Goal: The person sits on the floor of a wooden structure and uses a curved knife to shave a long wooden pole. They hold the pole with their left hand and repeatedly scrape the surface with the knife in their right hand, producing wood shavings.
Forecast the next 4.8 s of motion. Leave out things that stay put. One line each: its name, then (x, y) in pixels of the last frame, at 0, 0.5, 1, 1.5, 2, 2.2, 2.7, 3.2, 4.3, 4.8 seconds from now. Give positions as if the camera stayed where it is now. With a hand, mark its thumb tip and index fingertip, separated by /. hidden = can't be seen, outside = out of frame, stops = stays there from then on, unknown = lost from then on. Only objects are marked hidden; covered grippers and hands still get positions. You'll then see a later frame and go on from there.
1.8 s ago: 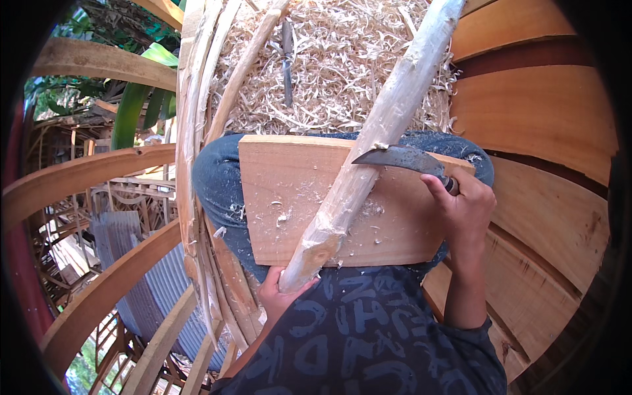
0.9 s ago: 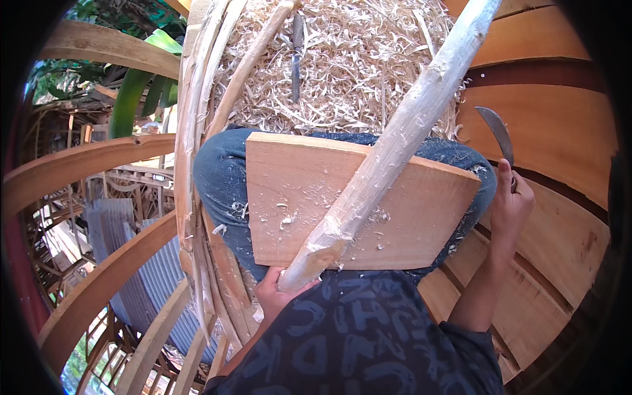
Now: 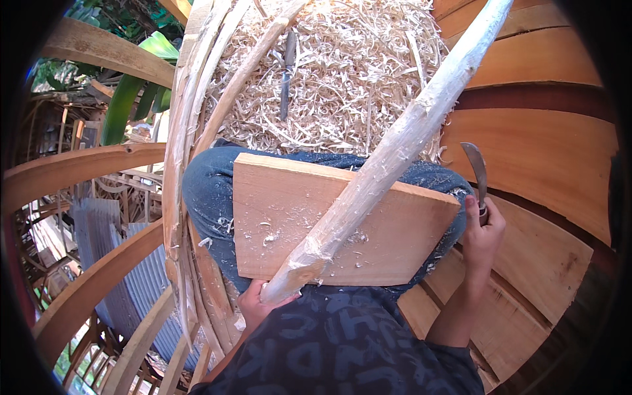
long pale wooden pole: (400, 148) (395, 129) (384, 134) (389, 139) (393, 144) stops
curved knife with wooden handle: (480, 178) (459, 170) (388, 198) (363, 203) (375, 192) (345, 216) (364, 195) (365, 194) (371, 191) (373, 199)
left hand: (294, 295)/(272, 284) (284, 294)/(263, 285) (274, 293)/(254, 286) (280, 294)/(257, 284) (281, 295)/(259, 282) (281, 296)/(259, 283) (280, 295)/(259, 283) (282, 295)/(260, 281) stops
right hand: (470, 193)/(473, 217) (433, 210)/(450, 198) (393, 227)/(376, 236) (380, 226)/(385, 242) (383, 217)/(389, 235) (361, 237)/(370, 251) (378, 218)/(384, 234) (377, 221)/(385, 238) (387, 215)/(404, 233) (387, 223)/(406, 241)

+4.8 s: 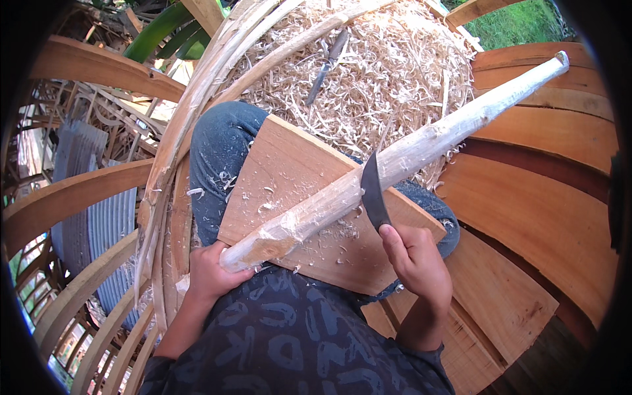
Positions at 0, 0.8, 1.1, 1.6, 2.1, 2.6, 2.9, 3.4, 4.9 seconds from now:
long pale wooden pole: (398, 163) (398, 160) (401, 160) (404, 159) (398, 161) (397, 162) (397, 161) (387, 167) (384, 168)
curved knife with wooden handle: (374, 201) (380, 197) (387, 193) (387, 193) (373, 200) (369, 201) (377, 194) (398, 185) (363, 204)
right hand: (382, 227)/(391, 250) (387, 222)/(390, 244) (391, 219)/(392, 242) (387, 219)/(388, 247) (385, 221)/(386, 250) (378, 222)/(382, 252) (381, 215)/(383, 240) (383, 214)/(384, 238) (369, 229)/(378, 249)

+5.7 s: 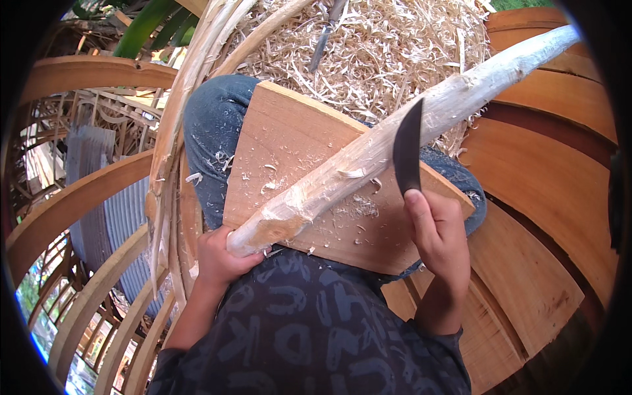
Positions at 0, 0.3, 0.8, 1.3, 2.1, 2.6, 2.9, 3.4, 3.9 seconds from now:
long pale wooden pole: (391, 140) (404, 138) (401, 147) (396, 148) (376, 115) (358, 120) (357, 124) (354, 129) (354, 135)
curved knife with wooden handle: (407, 161) (387, 169) (345, 206) (451, 157) (398, 174) (350, 202) (322, 217) (431, 170) (369, 191)
left hand: (260, 253)/(240, 235) (263, 255)/(242, 235) (264, 256)/(242, 235) (264, 255)/(243, 235) (260, 248)/(244, 231) (272, 257)/(256, 241) (271, 258)/(251, 244) (270, 258)/(252, 243) (271, 259)/(256, 242)
right hand: (407, 191)/(410, 218) (395, 200)/(402, 221) (369, 228)/(385, 240) (441, 177)/(428, 218) (402, 199)/(393, 219) (365, 218)/(377, 225) (334, 236)/(359, 236) (423, 194)/(434, 209) (377, 210)/(399, 220)

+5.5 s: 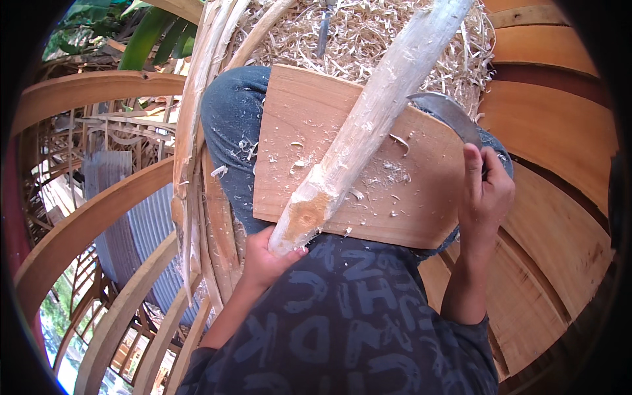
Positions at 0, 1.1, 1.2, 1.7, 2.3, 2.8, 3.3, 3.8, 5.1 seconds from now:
long pale wooden pole: (373, 114) (366, 121) (371, 113) (373, 108) (390, 97) (403, 78) (401, 74) (403, 74) (413, 82)
curved knife with wooden handle: (456, 118) (420, 112) (485, 93) (495, 81) (497, 74) (455, 85) (443, 85) (436, 85) (487, 91)
left hand: (303, 249)/(293, 234) (303, 247)/(289, 232) (302, 247)/(288, 233) (298, 248)/(286, 233) (300, 245)/(281, 231) stops
right hand: (448, 149)/(463, 168) (439, 130)/(459, 141) (477, 120)/(483, 143) (484, 106)/(492, 133) (497, 102)/(500, 128) (465, 111)/(483, 122) (457, 114)/(477, 122) (454, 116)/(471, 122) (497, 151)/(504, 130)

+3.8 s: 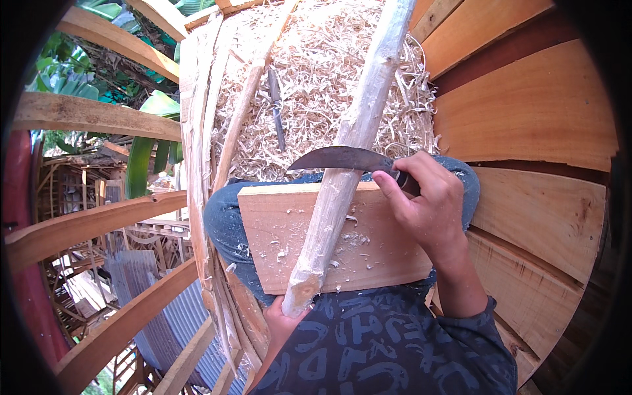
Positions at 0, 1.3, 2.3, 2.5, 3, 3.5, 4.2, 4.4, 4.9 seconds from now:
long pale wooden pole: (355, 136) (367, 139) (372, 117) (372, 114) (379, 107) (380, 115) stops
curved knife with wooden handle: (357, 159) (405, 136) (452, 134) (465, 131) (445, 98) (428, 100) (421, 103) (420, 105) (411, 114)
right hand: (378, 178)/(398, 173) (431, 184)/(432, 162) (436, 173)/(439, 192) (455, 170)/(457, 184) (456, 121)/(453, 103) (448, 111)/(433, 94) (443, 116)/(425, 95) (439, 119)/(423, 99) (407, 120)/(411, 108)

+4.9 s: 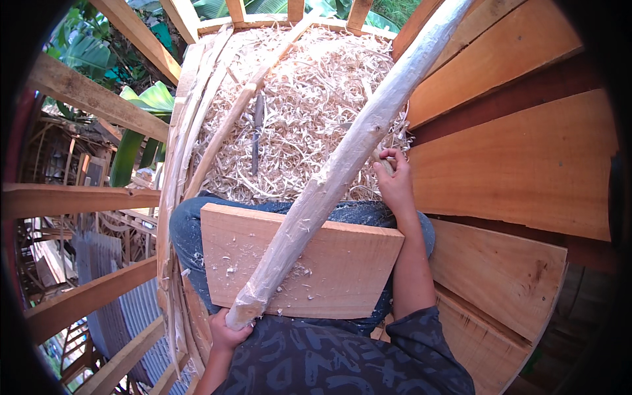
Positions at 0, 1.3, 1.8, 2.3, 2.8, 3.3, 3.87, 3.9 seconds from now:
curved knife with wooden handle: (381, 160) (407, 128) (406, 128) (404, 123) (391, 138) (407, 173) (415, 180) (413, 180)
right hand: (376, 165)/(382, 154) (425, 152)/(426, 150) (424, 151)/(428, 153) (410, 154)/(407, 140) (407, 150)/(406, 141) (423, 149)/(423, 156) (401, 156)/(403, 177) (398, 156)/(402, 176)

